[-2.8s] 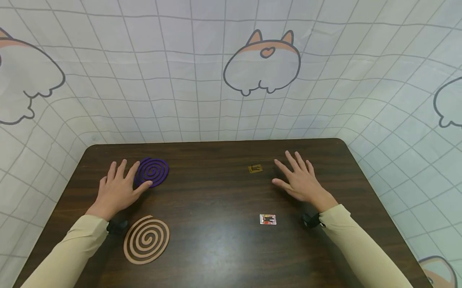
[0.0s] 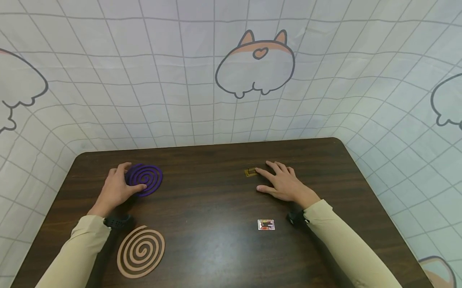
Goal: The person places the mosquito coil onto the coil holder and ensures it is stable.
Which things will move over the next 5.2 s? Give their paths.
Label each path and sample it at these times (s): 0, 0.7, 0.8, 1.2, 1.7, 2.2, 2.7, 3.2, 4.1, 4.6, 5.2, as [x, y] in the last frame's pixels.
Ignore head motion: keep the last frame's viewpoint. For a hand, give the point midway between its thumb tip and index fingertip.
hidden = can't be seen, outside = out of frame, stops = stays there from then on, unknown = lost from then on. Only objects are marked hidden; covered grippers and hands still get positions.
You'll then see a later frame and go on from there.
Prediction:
purple mosquito coil: [144, 180] [143, 179] [143, 179] [145, 180] [146, 179] [146, 174] [149, 174] [153, 174] [165, 173] [173, 172] [184, 167]
left hand: [141, 173] [139, 169] [139, 169] [142, 169] [142, 168] [144, 166] [148, 166] [152, 167] [164, 165] [171, 164] [182, 159]

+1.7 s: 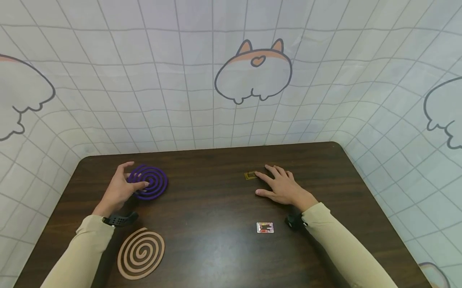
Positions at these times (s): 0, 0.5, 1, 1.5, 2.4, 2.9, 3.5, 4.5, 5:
purple mosquito coil: [148, 182] [148, 178] [151, 177] [154, 177] [166, 176] [173, 175] [184, 170] [202, 170] [211, 170]
left hand: [144, 171] [146, 170] [150, 170] [153, 170] [165, 168] [172, 168] [183, 163] [200, 162] [210, 164]

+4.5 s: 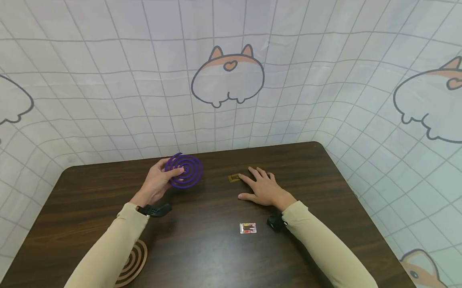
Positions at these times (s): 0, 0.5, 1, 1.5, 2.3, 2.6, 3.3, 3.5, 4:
purple mosquito coil: [183, 171] [193, 171] [201, 172] [208, 172] [214, 173] [217, 173] [223, 174] [224, 175] [226, 176]
left hand: [182, 163] [193, 165] [200, 166] [207, 166] [214, 167] [217, 167] [221, 167] [223, 167] [225, 170]

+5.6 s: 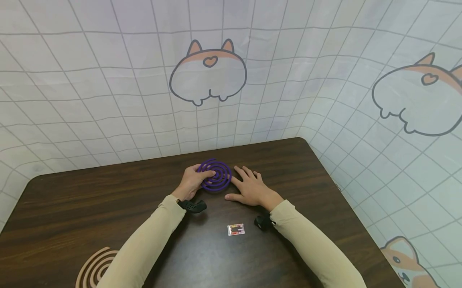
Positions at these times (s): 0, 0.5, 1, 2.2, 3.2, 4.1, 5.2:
left hand: [213, 168] [214, 169] [214, 169] [211, 169] [203, 168] [193, 166] [165, 168]

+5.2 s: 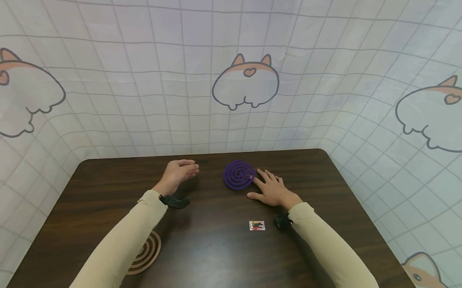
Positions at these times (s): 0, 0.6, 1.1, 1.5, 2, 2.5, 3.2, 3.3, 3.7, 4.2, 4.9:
left hand: [198, 164] [186, 167] [174, 172] [167, 180] [162, 188] [152, 197] [137, 211] [136, 212] [132, 219] [131, 226] [135, 232]
right hand: [248, 183] [250, 183] [257, 183] [259, 188] [260, 196] [260, 206] [262, 215] [262, 215] [263, 221] [263, 227] [263, 228]

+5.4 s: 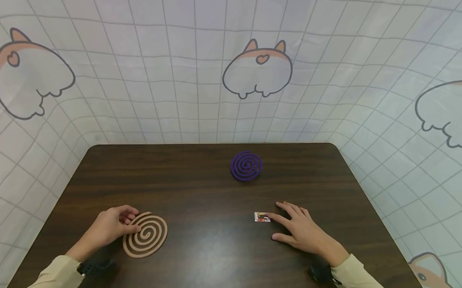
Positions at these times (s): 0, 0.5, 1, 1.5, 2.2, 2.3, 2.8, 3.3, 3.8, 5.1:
tan mosquito coil: [145, 234] [145, 234] [145, 236] [145, 236] [148, 236] [148, 236] [149, 234] [152, 234] [157, 232] [174, 221]
left hand: [144, 218] [144, 218] [146, 219] [147, 220] [148, 219] [149, 219] [154, 217] [156, 216] [159, 214] [173, 207]

